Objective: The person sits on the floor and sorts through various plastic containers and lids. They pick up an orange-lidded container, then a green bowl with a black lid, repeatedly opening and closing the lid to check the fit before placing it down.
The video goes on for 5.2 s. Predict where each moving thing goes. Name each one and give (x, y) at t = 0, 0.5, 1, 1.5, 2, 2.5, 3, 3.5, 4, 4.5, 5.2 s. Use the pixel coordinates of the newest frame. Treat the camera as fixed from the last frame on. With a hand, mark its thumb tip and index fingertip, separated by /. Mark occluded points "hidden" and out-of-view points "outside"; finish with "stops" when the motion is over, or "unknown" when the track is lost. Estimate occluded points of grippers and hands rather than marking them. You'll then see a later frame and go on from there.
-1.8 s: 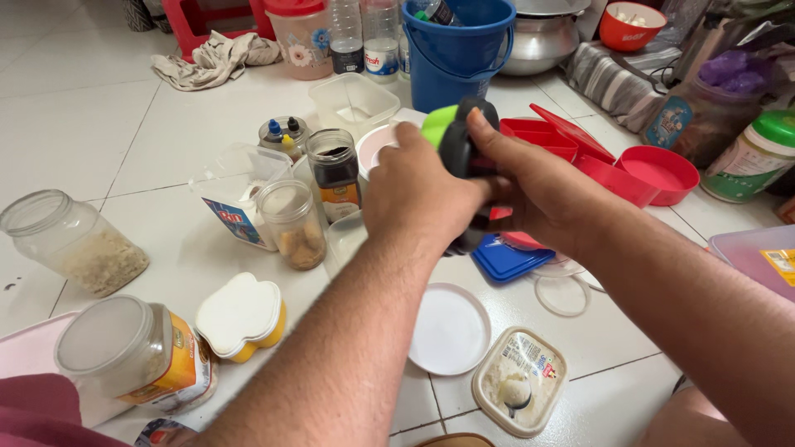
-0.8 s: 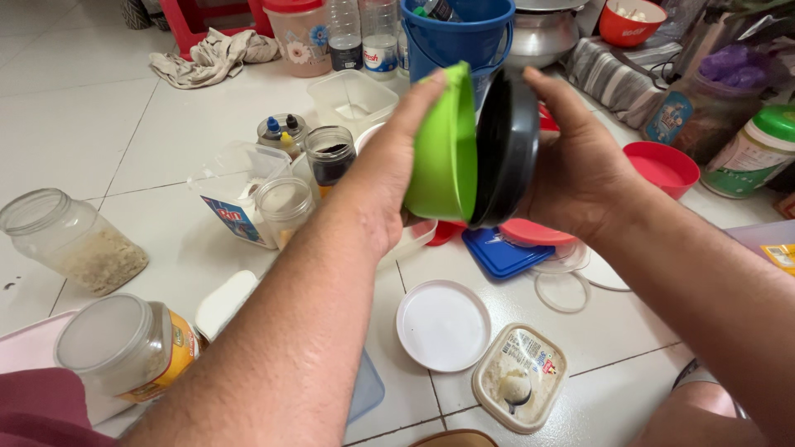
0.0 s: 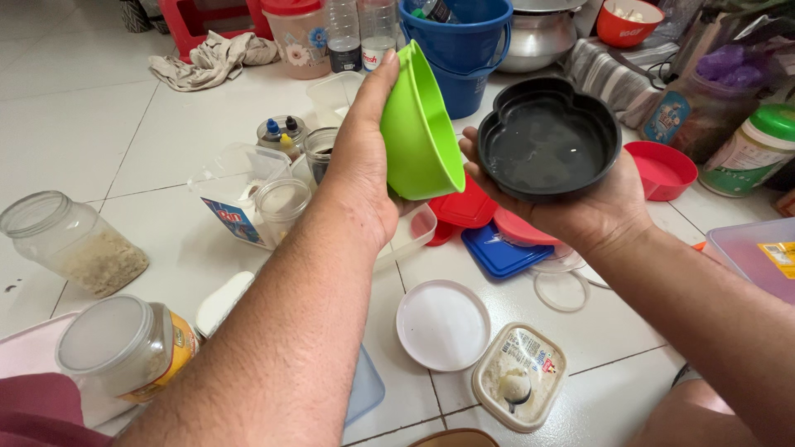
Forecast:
green plastic bowl: (420, 127) (421, 137) (432, 168) (456, 162) (478, 137) (463, 205) (473, 223) (472, 155) (440, 162) (441, 165) (478, 187)
black plastic lid: (548, 139) (540, 119) (493, 142) (497, 137) (517, 125) (507, 147) (499, 146) (510, 122) (502, 138) (468, 113) (505, 140)
left hand: (388, 53)/(428, 88) (388, 67)/(426, 100) (397, 98)/(447, 116) (423, 84)/(468, 106) (462, 74)/(468, 106) (463, 84)/(437, 143) (454, 75)/(450, 124) (424, 62)/(485, 93) (411, 83)/(443, 124) (422, 95)/(409, 144) (454, 119)/(484, 146)
right hand: (587, 110)/(502, 105) (567, 94)/(494, 90) (553, 64)/(506, 101) (516, 108)/(501, 119) (515, 109)/(500, 110) (525, 108)/(499, 118) (508, 111)/(497, 104) (493, 128)/(489, 107) (536, 104)/(539, 108) (453, 115)/(483, 96) (484, 134)/(505, 126)

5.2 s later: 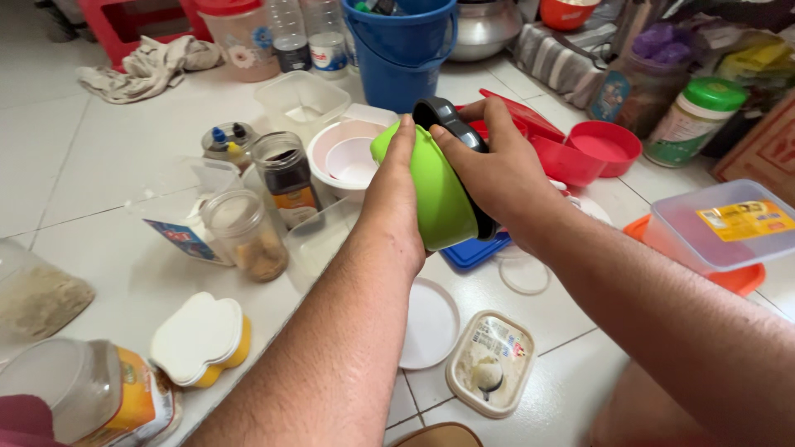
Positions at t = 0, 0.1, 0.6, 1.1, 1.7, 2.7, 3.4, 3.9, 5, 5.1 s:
green plastic bowl: (436, 184) (445, 182) (461, 186) (458, 188) (440, 177) (434, 151) (443, 151) (454, 137) (453, 120) (453, 117)
black plastic lid: (457, 134) (466, 132) (493, 172) (486, 179) (473, 172) (478, 154) (487, 150) (500, 145) (503, 128) (503, 124)
left hand: (403, 117)/(439, 141) (411, 111)/(446, 136) (446, 116)/(473, 148) (460, 128)/(412, 168) (446, 119)/(403, 155) (451, 99)/(387, 114) (463, 99)/(393, 112) (489, 119)/(401, 95) (494, 88)/(397, 79) (493, 78)/(397, 77)
right hand: (435, 131)/(456, 120) (447, 125)/(465, 121) (499, 114)/(479, 151) (481, 115)/(468, 162) (473, 107)/(457, 149) (481, 84)/(447, 106) (492, 76)/(452, 98) (504, 73)/(455, 95) (507, 60)/(459, 83) (509, 57)/(462, 79)

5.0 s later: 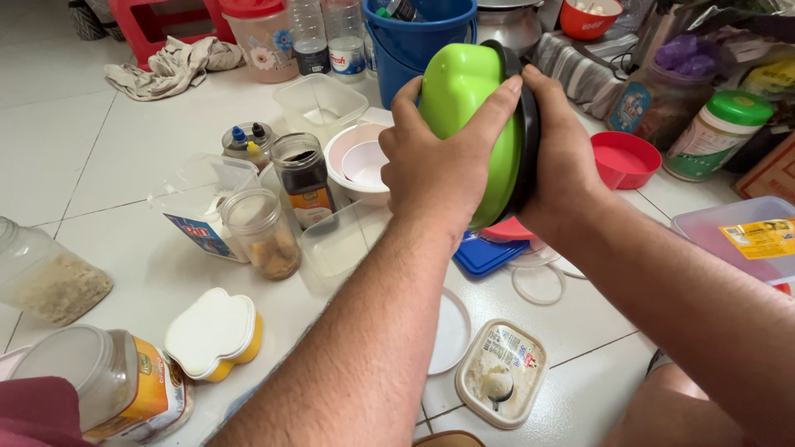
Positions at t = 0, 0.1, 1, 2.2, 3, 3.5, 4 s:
green plastic bowl: (476, 124) (476, 122) (435, 176) (408, 150) (430, 123) (432, 111) (439, 104)
black plastic lid: (525, 134) (526, 130) (448, 152) (430, 126) (470, 124) (475, 108) (483, 116)
left hand: (520, 94)/(420, 83) (520, 84)/(420, 80) (380, 105)/(412, 137) (367, 79)/(355, 124) (411, 48)/(363, 59) (408, 30)/(409, 28) (415, 63)/(422, 80)
right hand: (533, 67)/(482, 88) (536, 63)/(486, 85) (453, 105)/(418, 145) (446, 107)/(446, 136) (476, 85)/(449, 86) (512, 63)/(472, 80) (510, 69)/(472, 83)

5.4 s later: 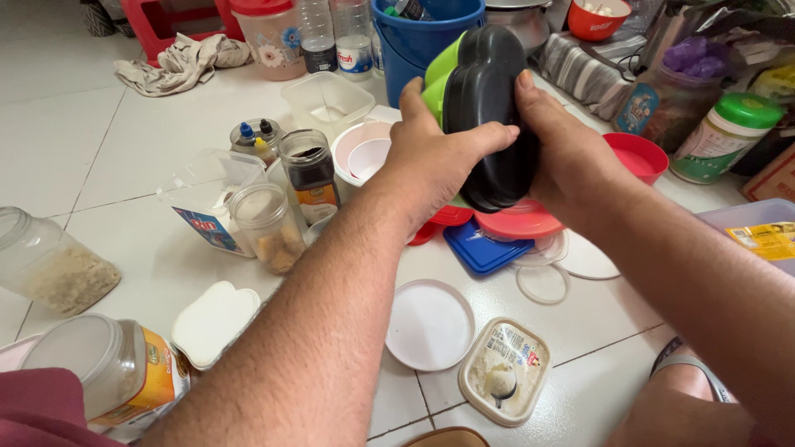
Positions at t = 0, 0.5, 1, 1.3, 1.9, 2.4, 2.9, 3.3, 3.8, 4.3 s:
green plastic bowl: (439, 84) (458, 78) (452, 76) (448, 70) (435, 54) (460, 48) (456, 49) (457, 60) (457, 67) (442, 75)
black plastic lid: (491, 118) (506, 119) (502, 122) (500, 114) (493, 101) (509, 88) (503, 91) (503, 101) (504, 113) (495, 121)
left hand: (506, 141)/(407, 86) (534, 99)/(444, 83) (507, 92)/(430, 101) (501, 89)/(448, 86) (490, 48)/(456, 61) (546, 90)/(424, 29) (526, 90)/(423, 42) (530, 99)/(425, 55) (523, 106)/(429, 63) (502, 95)/(429, 79)
right hand: (529, 73)/(487, 89) (556, 56)/(505, 73) (544, 57)/(508, 74) (541, 51)/(503, 71) (544, 31)/(515, 18) (563, 19)/(504, 28) (547, 29)/(492, 52) (542, 44)/(489, 70) (542, 53)/(485, 74) (521, 60)/(478, 85)

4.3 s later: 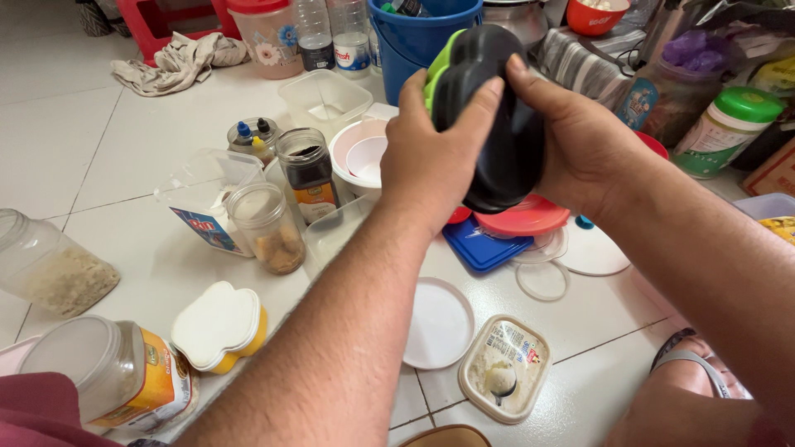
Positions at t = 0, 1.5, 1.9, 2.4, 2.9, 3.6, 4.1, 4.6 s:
green plastic bowl: (439, 72) hidden (460, 54) (449, 47) (426, 98) (401, 152) (370, 106) (370, 119)
black plastic lid: (492, 118) (447, 94) (392, 95) (391, 96) (425, 109) (467, 72) (437, 81) (432, 82)
left hand: (498, 92)/(425, 77) (381, 53)/(423, 85) (283, 78)/(355, 65) (281, 79)/(347, 65) (354, 55)/(396, 91) (360, 123)/(371, 135) (335, 84)/(363, 101) (338, 79)/(381, 86)
right hand: (518, 57)/(475, 82) (476, 73)/(501, 26) (422, 86)/(439, 8) (446, 58)/(423, 16) (453, 81)/(461, 71) (504, 77)/(485, 29) (478, 126)/(477, 109) (492, 105)/outside

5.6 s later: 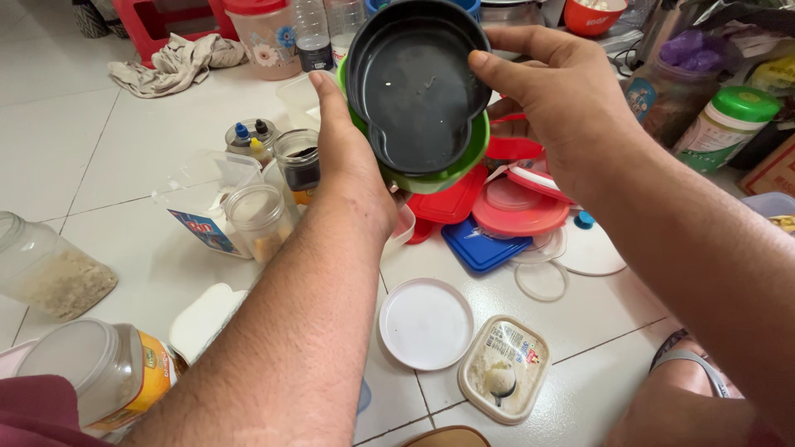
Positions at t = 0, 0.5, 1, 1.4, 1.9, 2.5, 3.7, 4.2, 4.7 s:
green plastic bowl: (429, 171) (394, 140) (419, 155) (424, 131) (413, 143) (461, 130) (447, 142) (435, 143) (432, 145)
black plastic lid: (417, 84) (444, 99) (464, 123) (524, 52) (444, 83) (499, 65) (459, 70) (447, 84) (444, 88)
left hand: (310, 68)/(375, 97) (330, 56)/(382, 90) (377, 61)/(418, 98) (385, 83)/(392, 110) (390, 110)/(352, 79) (476, 71)/(399, 98) (431, 134)/(428, 127) (409, 118)/(419, 116) (432, 49)/(421, 80)
right hand: (478, 61)/(473, 38) (497, 83)/(495, 58) (512, 105)/(510, 85) (524, 98)/(520, 112) (486, 109)/(482, 115) (497, 117)/(483, 118) (510, 72)/(501, 75) (525, 87)/(524, 80) (512, 113)/(515, 93)

